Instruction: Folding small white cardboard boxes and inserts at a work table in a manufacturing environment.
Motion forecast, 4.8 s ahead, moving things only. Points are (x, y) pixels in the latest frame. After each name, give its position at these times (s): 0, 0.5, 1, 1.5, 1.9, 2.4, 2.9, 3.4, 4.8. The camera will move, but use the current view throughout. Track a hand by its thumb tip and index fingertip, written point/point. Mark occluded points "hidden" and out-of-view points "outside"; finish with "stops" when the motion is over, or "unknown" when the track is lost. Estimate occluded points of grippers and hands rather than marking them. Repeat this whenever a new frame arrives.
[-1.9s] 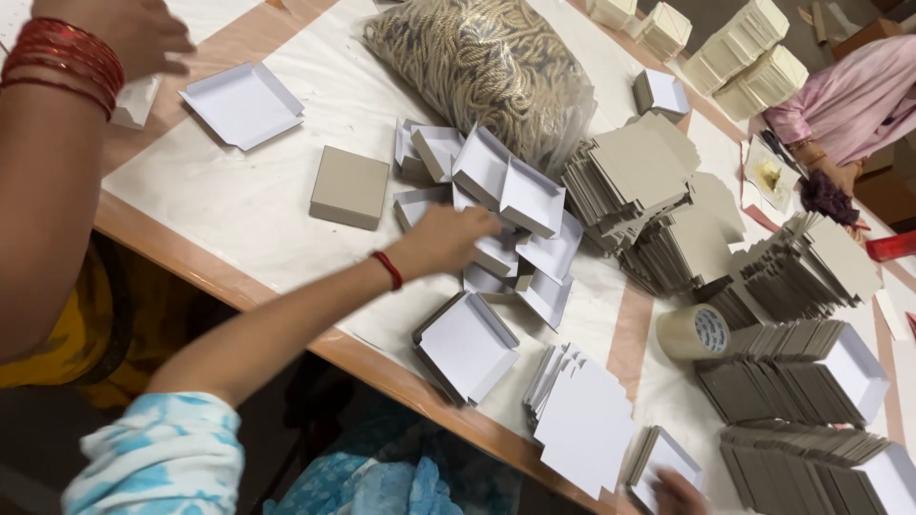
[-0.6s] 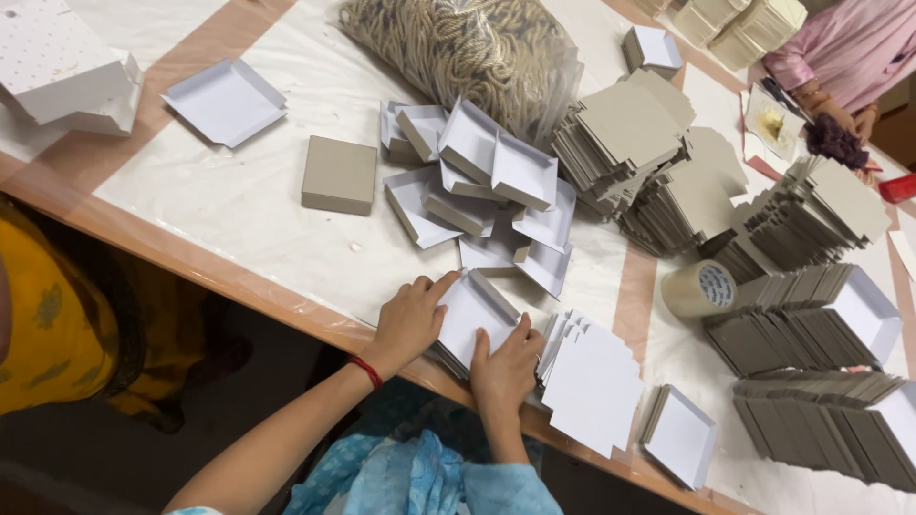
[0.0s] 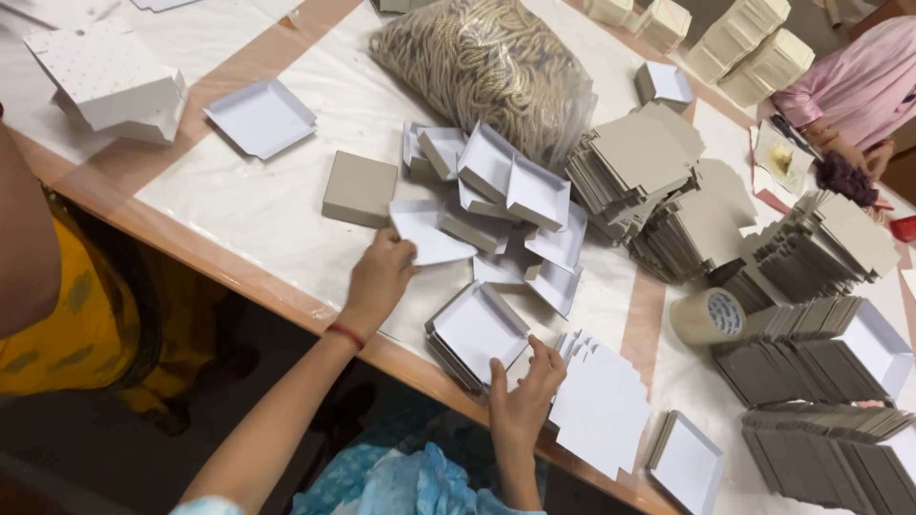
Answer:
white-lined grey cardboard tray: (428, 232) (414, 254) (417, 241) (488, 337) (488, 324) (480, 324) hidden hidden hidden
white-lined grey cardboard tray: (475, 226) (475, 226) (475, 226) (475, 226) (475, 226) (478, 220) (506, 334) (496, 325) (501, 328)
grey cardboard box lid with white inside: (359, 189) (359, 189) (359, 189) (359, 189) (359, 189) (359, 189) (359, 189) (359, 189) (437, 307)
left hand: (417, 271)/(414, 257) (418, 277)/(407, 274) (399, 255)/(368, 225) (460, 305)/(473, 281) (470, 294)/(486, 272) (446, 227)/(450, 228) (450, 310)/(455, 294) (473, 317)/(468, 288) (388, 288)/(453, 303)
right hand: (492, 360)/(531, 336) (462, 333)/(474, 314) (483, 339)/(495, 319) (500, 355)/(541, 331) (499, 341)/(524, 331) (487, 360)/(517, 339) (524, 361)/(558, 340) (509, 347)/(542, 342) (482, 335)/(487, 310)

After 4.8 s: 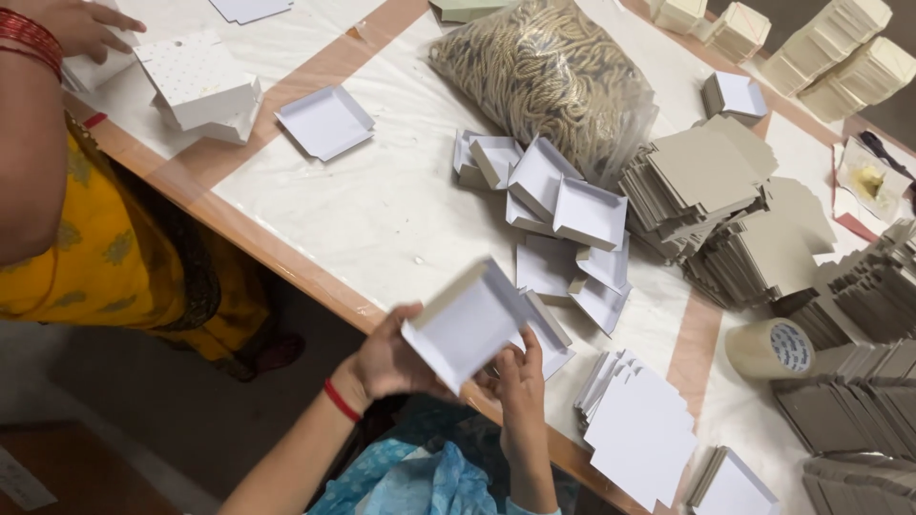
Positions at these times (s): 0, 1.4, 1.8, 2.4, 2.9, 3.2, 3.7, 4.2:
grey cardboard box lid with white inside: (465, 323) hidden hidden (540, 345) (546, 343) (599, 369) (515, 359) (516, 349)
left hand: (418, 302)/(481, 319) (414, 419)/(417, 396) (457, 434)/(458, 406) (451, 444)/(455, 394) (451, 447)/(457, 397) (449, 405)/(461, 375) (479, 328)/(498, 311) (479, 305)/(486, 313)

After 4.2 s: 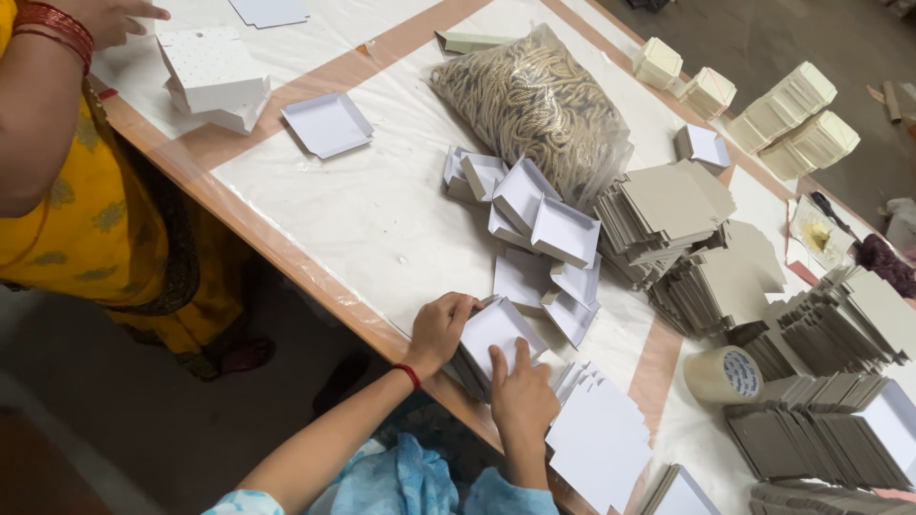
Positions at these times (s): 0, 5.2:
white-lined grey cardboard tray: (565, 232) (512, 423)
left hand: (470, 299)/(476, 309) (470, 384)/(489, 369)
right hand: (492, 353)/(518, 341) (667, 383)/(675, 358)

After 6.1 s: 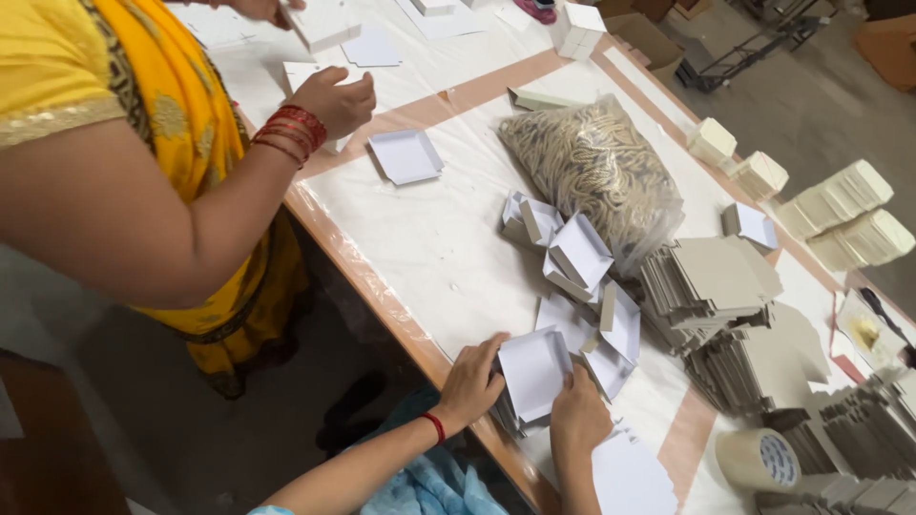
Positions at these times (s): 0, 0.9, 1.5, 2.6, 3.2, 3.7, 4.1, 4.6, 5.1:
white-lined grey cardboard tray: (535, 372) (540, 391) (546, 386) (540, 381) stops
left hand: (498, 372)/(506, 335) (496, 382)/(507, 351) (509, 377)/(519, 349) (233, 127)/(236, 125) (335, 178)/(331, 178) (334, 178)/(341, 175) (331, 180)/(336, 178) (323, 178)/(335, 174) (613, 417)/(630, 361)
right hand: (567, 375)/(571, 368) (574, 391)/(582, 380) (577, 402)/(580, 377) (578, 397)/(605, 387) (601, 457)/(640, 448) stops

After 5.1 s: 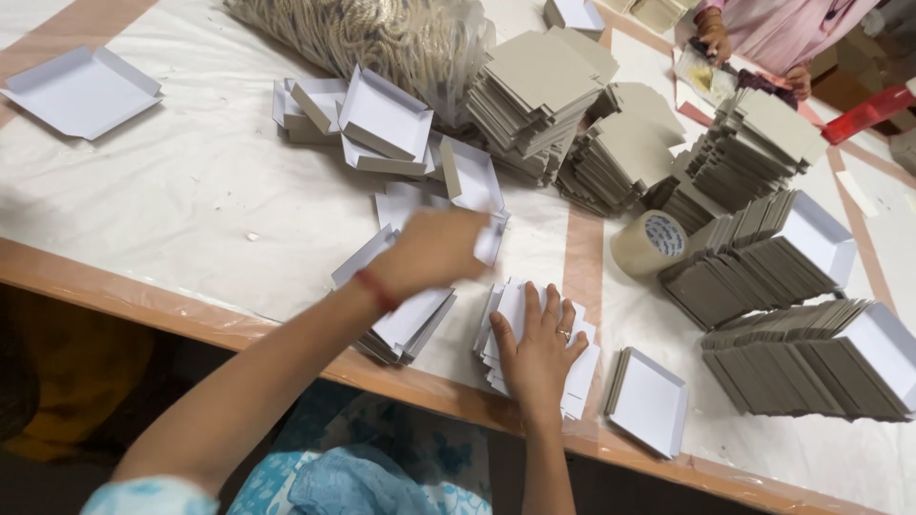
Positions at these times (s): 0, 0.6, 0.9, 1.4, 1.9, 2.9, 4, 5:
white-lined grey cardboard tray: (471, 176) (477, 172) (493, 181) (581, 243) (507, 331) (513, 259) (393, 285) (397, 293)
white-lined grey cardboard tray: (487, 239) (488, 234) (469, 263) (496, 316) (466, 290) hidden hidden hidden
left hand: (487, 275)/(482, 211) (468, 195)/(464, 154) (458, 208)/(467, 156) (492, 325)/(480, 220) (452, 311)/(469, 248) (300, 235)/(316, 202) (338, 249)/(355, 248) (368, 271)/(370, 256)
right hand: (494, 316)/(530, 287) (497, 314)/(533, 286) (511, 307)/(548, 282) (598, 250)/(588, 239) (542, 308)/(529, 294) (504, 290)/(499, 259) (436, 306)/(449, 267) (393, 324)/(433, 302)

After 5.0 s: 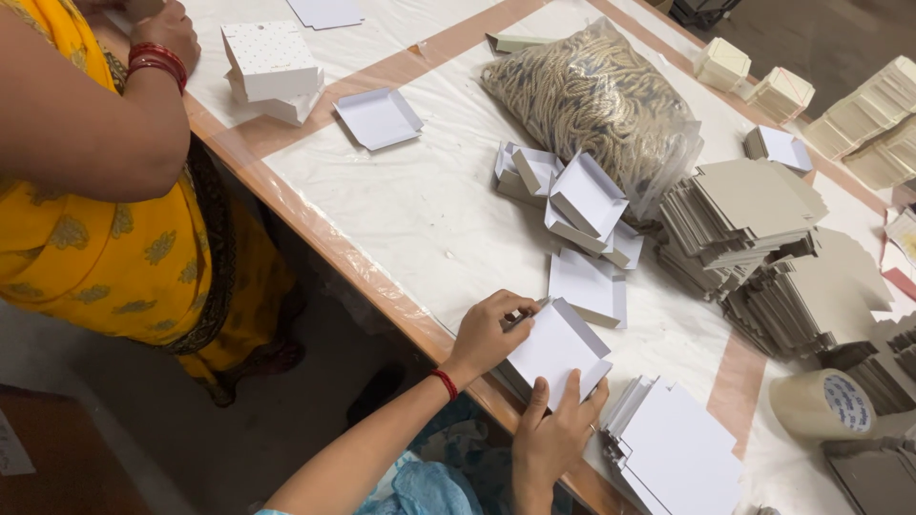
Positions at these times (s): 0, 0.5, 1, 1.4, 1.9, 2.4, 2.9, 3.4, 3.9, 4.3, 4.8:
white-lined grey cardboard tray: (588, 197) (588, 197) (588, 197) (588, 197) (588, 197) (591, 198) (610, 267) (570, 357) (557, 354) stops
left hand: (533, 323)/(538, 311) (526, 320)/(537, 310) (525, 319)/(536, 309) (523, 316)/(534, 312) (521, 312)/(533, 311) (580, 253)/(603, 212) (585, 294)/(598, 301) (539, 331)/(542, 296) (511, 337)/(526, 315) (515, 332)/(529, 316) (516, 331)/(527, 314)
right hand: (538, 378)/(575, 373) (538, 384)/(573, 379) (539, 386)/(572, 377) (539, 385)/(569, 377) (537, 387)/(595, 381) (539, 389)/(589, 381) (570, 403)/(615, 389) (577, 382)/(640, 380) (555, 385)/(599, 377) (554, 386)/(575, 372) (555, 383)/(565, 372)

